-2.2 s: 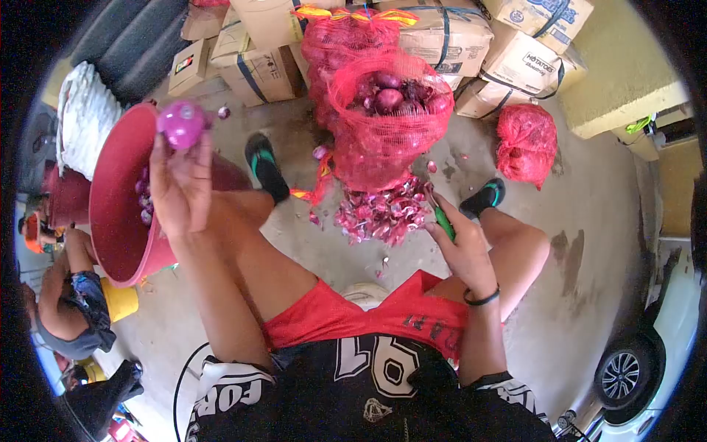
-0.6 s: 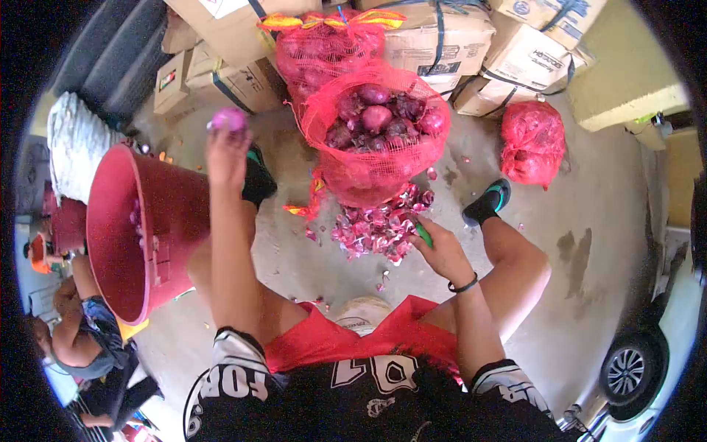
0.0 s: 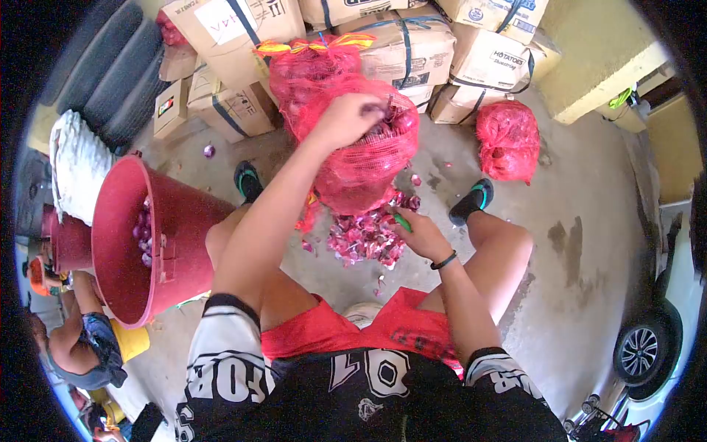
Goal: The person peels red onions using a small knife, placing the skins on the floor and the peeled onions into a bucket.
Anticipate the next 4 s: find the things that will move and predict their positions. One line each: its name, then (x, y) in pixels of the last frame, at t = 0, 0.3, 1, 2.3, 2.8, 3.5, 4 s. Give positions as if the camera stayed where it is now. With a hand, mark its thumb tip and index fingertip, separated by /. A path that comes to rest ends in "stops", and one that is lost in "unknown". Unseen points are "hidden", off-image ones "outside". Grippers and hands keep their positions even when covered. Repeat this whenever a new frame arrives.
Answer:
small green-handled knife: (400, 220) (397, 220) (385, 214) (378, 225) (390, 243) (413, 230) (384, 216)
red onion: (377, 112) (367, 134) (341, 196) (354, 211) (360, 208) (353, 224) (343, 205)
left hand: (380, 117)/(381, 105) (404, 131)/(407, 110) (332, 206)/(335, 179) (347, 212)/(352, 200) (347, 210)/(354, 193) (348, 232)/(352, 200) (333, 211)/(338, 185)
right hand: (393, 227)/(395, 210) (391, 227)/(394, 209) (383, 227)/(379, 202) (371, 231)/(373, 202) (387, 224)/(378, 208) (408, 204)/(399, 191) (380, 224)/(382, 208)

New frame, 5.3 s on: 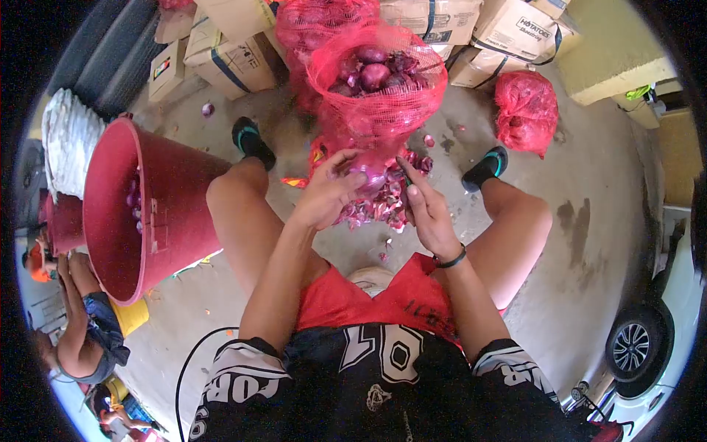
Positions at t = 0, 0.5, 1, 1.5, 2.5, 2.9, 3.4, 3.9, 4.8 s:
small green-handled knife: (407, 182) (396, 187) (389, 190) (419, 179) (402, 193) (395, 197) (414, 182) (414, 179) (413, 173)
red onion: (366, 176) (368, 178) (364, 177) (379, 183) (364, 176) (363, 175) (371, 180) (361, 160) (372, 166)
left hand: (360, 173)/(363, 153) (359, 170)/(366, 160) (357, 167)/(362, 159) (377, 196)/(377, 162) (378, 196)/(374, 156) (376, 195)/(366, 147) (378, 203)/(375, 153) (370, 180)/(353, 141) (380, 186)/(366, 144)
right hand: (404, 193)/(404, 164) (395, 202)/(393, 171) (390, 207)/(387, 176) (414, 183)/(412, 157) (401, 204)/(404, 170) (396, 211)/(392, 174) (417, 185)/(410, 162) (428, 178)/(428, 152) (412, 182)/(410, 157)

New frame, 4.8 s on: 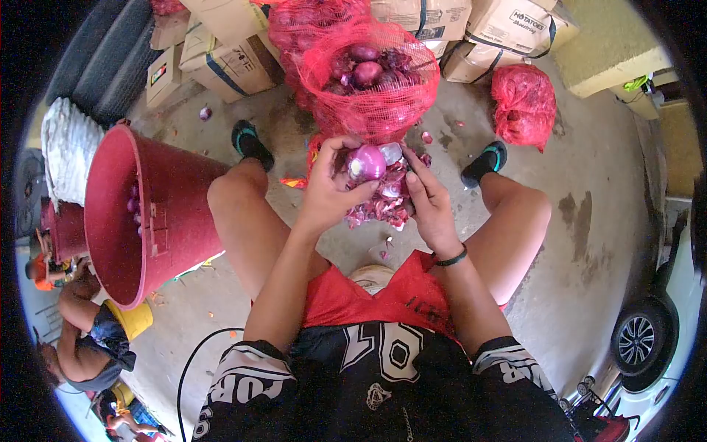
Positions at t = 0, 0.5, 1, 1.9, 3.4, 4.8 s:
small green-handled knife: (408, 169) (435, 200) (388, 185) hidden (389, 182) (413, 167)
red onion: (366, 164) (359, 164) (361, 161) (362, 174) (362, 157) (124, 142)
left hand: (374, 183)/(358, 142) (362, 175)/(360, 143) (372, 179)/(354, 143) (360, 185)/(361, 148) (367, 172)/(353, 147) (132, 145)/(136, 127)
right hand: (406, 178)/(404, 153) (440, 168)/(431, 144) (387, 195)/(389, 158) (423, 171)/(422, 148) (386, 193)/(389, 157) (407, 174)/(408, 162)

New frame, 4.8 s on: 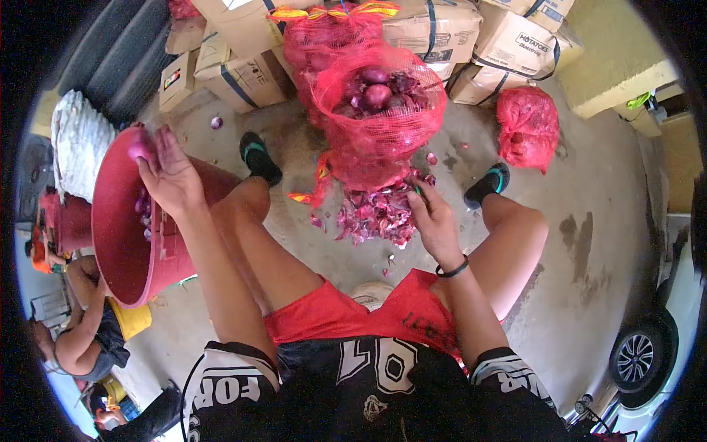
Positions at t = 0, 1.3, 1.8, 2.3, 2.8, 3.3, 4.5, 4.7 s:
small green-handled knife: (416, 190) (395, 211) (384, 207) (391, 213) (396, 211) (401, 220) (390, 207) (390, 205)
red onion: (373, 75) (348, 118) (364, 187) (367, 194) (370, 202) (369, 186) stops
left hand: (148, 150)/(152, 133) (354, 141)/(336, 98) (369, 215)/(360, 165) (364, 211)/(362, 174) (357, 195)/(372, 184) (355, 189)/(361, 165) (369, 195)/(357, 176) (371, 195)/(359, 177)
right hand: (410, 196)/(412, 185) (393, 220)/(388, 205) (384, 220)/(392, 183) (385, 223)/(388, 188) (391, 219)/(390, 192) (400, 214)/(387, 197) (388, 215)/(398, 180) (386, 214)/(396, 175)

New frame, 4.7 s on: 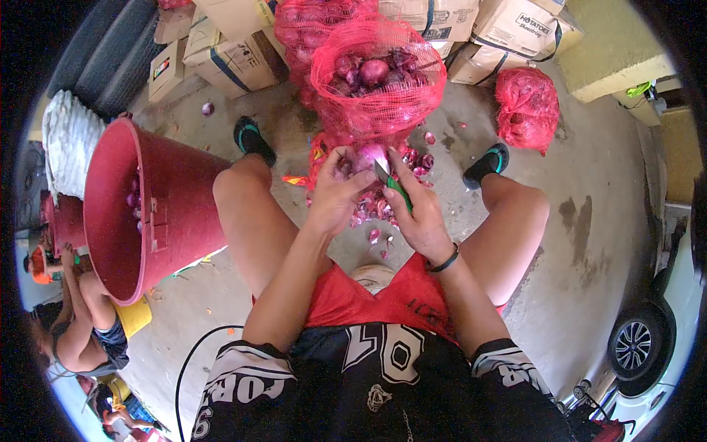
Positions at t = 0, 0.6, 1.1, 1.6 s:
small green-handled knife: (391, 182) (412, 170) (395, 181) (416, 198)
right hand: (387, 192)/(397, 151) (407, 178)/(409, 152) (391, 192)/(403, 150) (420, 176)/(406, 153)

